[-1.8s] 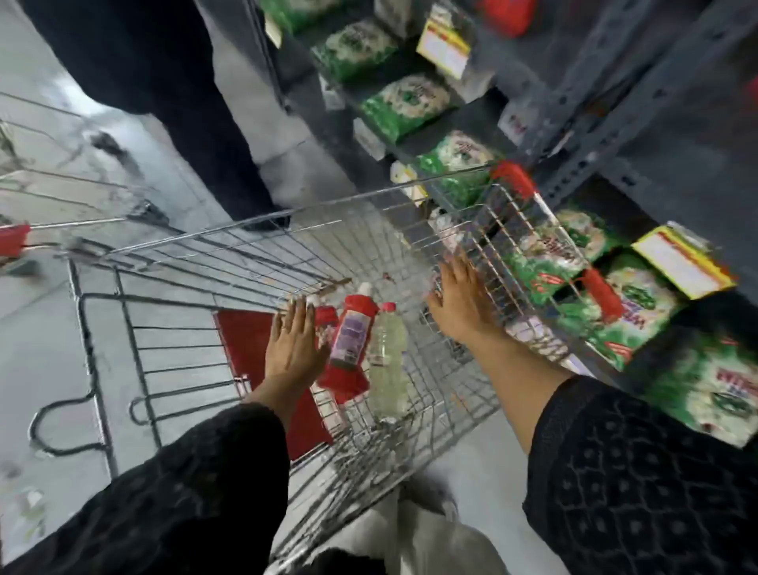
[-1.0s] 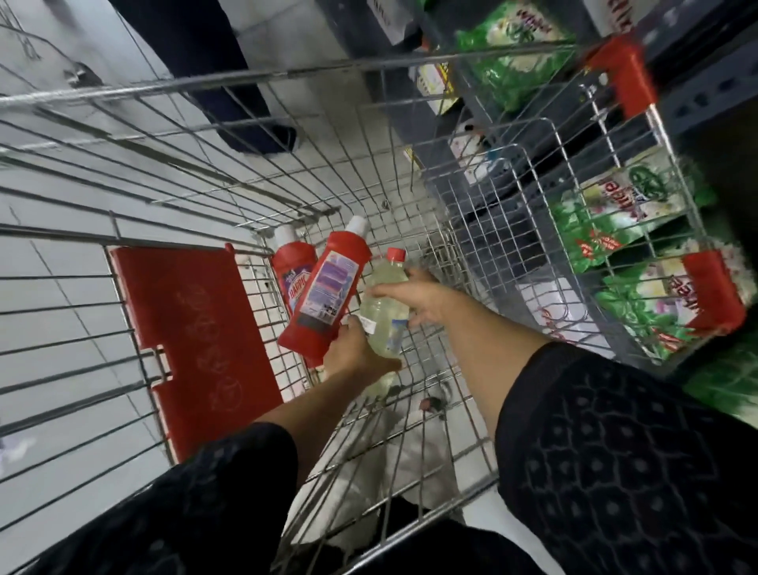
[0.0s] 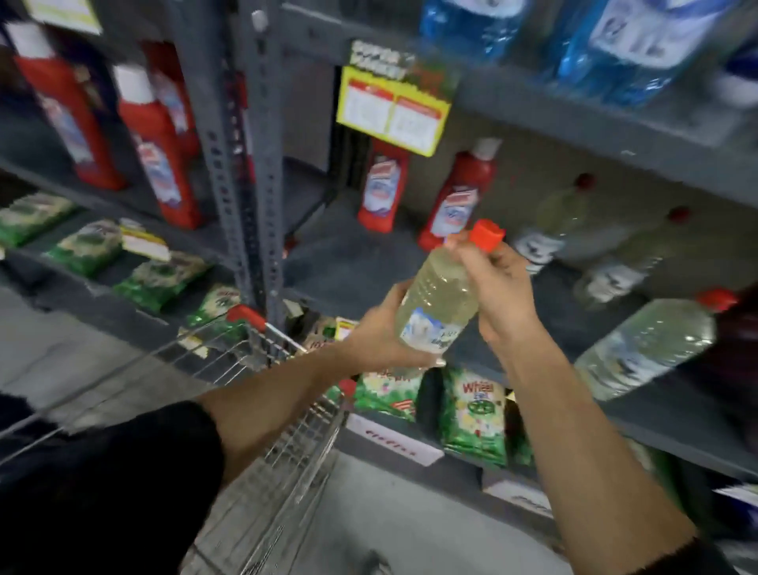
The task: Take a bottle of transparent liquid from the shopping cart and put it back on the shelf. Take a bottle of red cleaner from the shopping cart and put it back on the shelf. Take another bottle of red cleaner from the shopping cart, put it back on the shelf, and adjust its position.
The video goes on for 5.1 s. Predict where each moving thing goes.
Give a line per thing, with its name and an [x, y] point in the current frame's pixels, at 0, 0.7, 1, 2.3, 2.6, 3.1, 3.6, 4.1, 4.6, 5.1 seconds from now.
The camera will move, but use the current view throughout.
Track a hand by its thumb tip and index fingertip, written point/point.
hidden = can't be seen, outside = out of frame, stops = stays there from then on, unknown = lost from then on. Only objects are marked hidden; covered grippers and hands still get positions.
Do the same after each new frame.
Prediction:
clear bottle of pale liquid with red cap: [441, 299] [565, 257] [560, 264] stops
red Harpic bottle with white cap: hidden hidden hidden [140, 525] [121, 517] [269, 333] [390, 200] [383, 191] [371, 195] [371, 195]
red Harpic bottle with white cap: [71, 543] [71, 543] [71, 543] [71, 543] [71, 543] [71, 543] [71, 543] [71, 543] [71, 543] [114, 552]
left hand: [435, 362]/[420, 293] [548, 308]/[527, 270] [500, 303]/[496, 294] [172, 492]/[129, 482] [136, 467]/[118, 456] [301, 307]/[289, 277] [412, 182]/[396, 151] [400, 173]/[371, 136] [222, 352]/[228, 344] [88, 538]/[88, 548]
right hand: [445, 249]/[446, 243] [580, 208]/[581, 214] [589, 223]/[635, 218] outside/[161, 536] outside/[139, 531] [253, 397]/[271, 363] [358, 242]/[384, 221] [350, 233]/[389, 207] [278, 363]/[270, 349] [155, 572]/[189, 529]

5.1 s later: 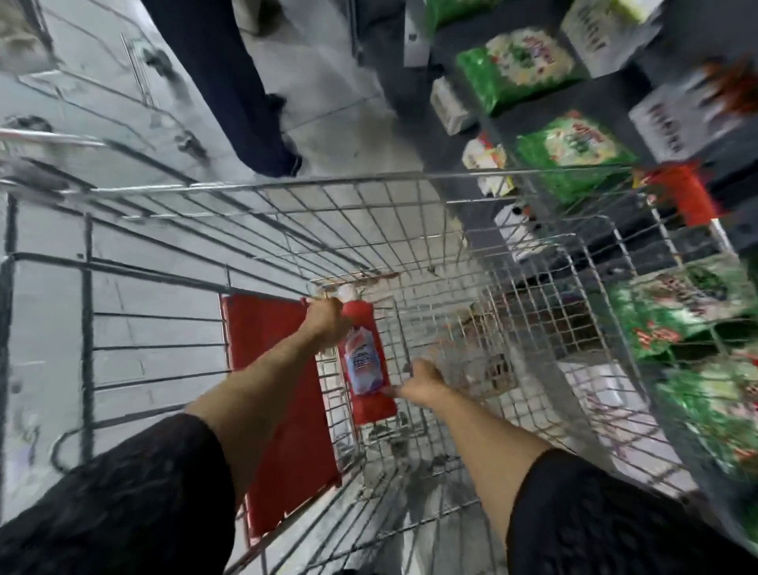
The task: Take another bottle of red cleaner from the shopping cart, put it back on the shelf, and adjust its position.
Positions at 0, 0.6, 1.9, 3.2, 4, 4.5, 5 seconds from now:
red Harpic bottle with white cap: [364, 358] [369, 357] hidden outside outside outside outside
left hand: [343, 321]/[338, 328] [377, 313]/[362, 310] unknown
right hand: [377, 393]/[406, 372] [357, 389]/[373, 372] outside outside outside outside outside

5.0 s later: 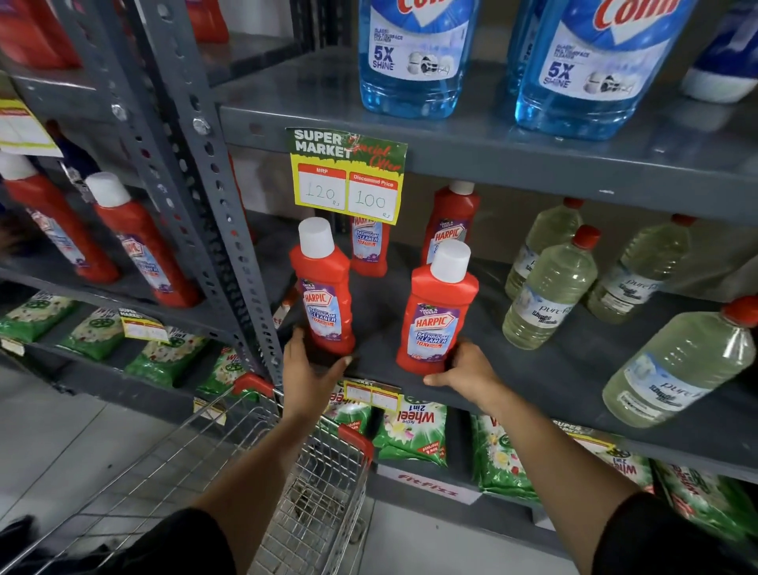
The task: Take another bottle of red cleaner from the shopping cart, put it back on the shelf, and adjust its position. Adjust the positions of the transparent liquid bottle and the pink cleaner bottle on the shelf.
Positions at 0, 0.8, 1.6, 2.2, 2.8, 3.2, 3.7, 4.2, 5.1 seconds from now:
clear bottle of pale liquid with red cap: [551, 290] [550, 295] [557, 328] [555, 335] [549, 338] stops
red Harpic bottle with white cap: [323, 290] [339, 301] stops
red Harpic bottle with white cap: [436, 312] [418, 309] stops
clear bottle of pale liquid with red cap: [679, 365] [679, 365] [677, 362] [668, 360] [653, 358] stops
left hand: [348, 361]/[304, 329] [551, 359]/[514, 327] [577, 386]/[528, 348] [569, 402]/[527, 360] [569, 409]/[521, 360] [563, 411]/[533, 366] [563, 408]/[527, 359] stops
right hand: [422, 384]/[433, 347] [627, 426]/[673, 426] [629, 412]/[668, 383] [627, 415]/[666, 383] [622, 421]/[654, 388] outside outside outside outside

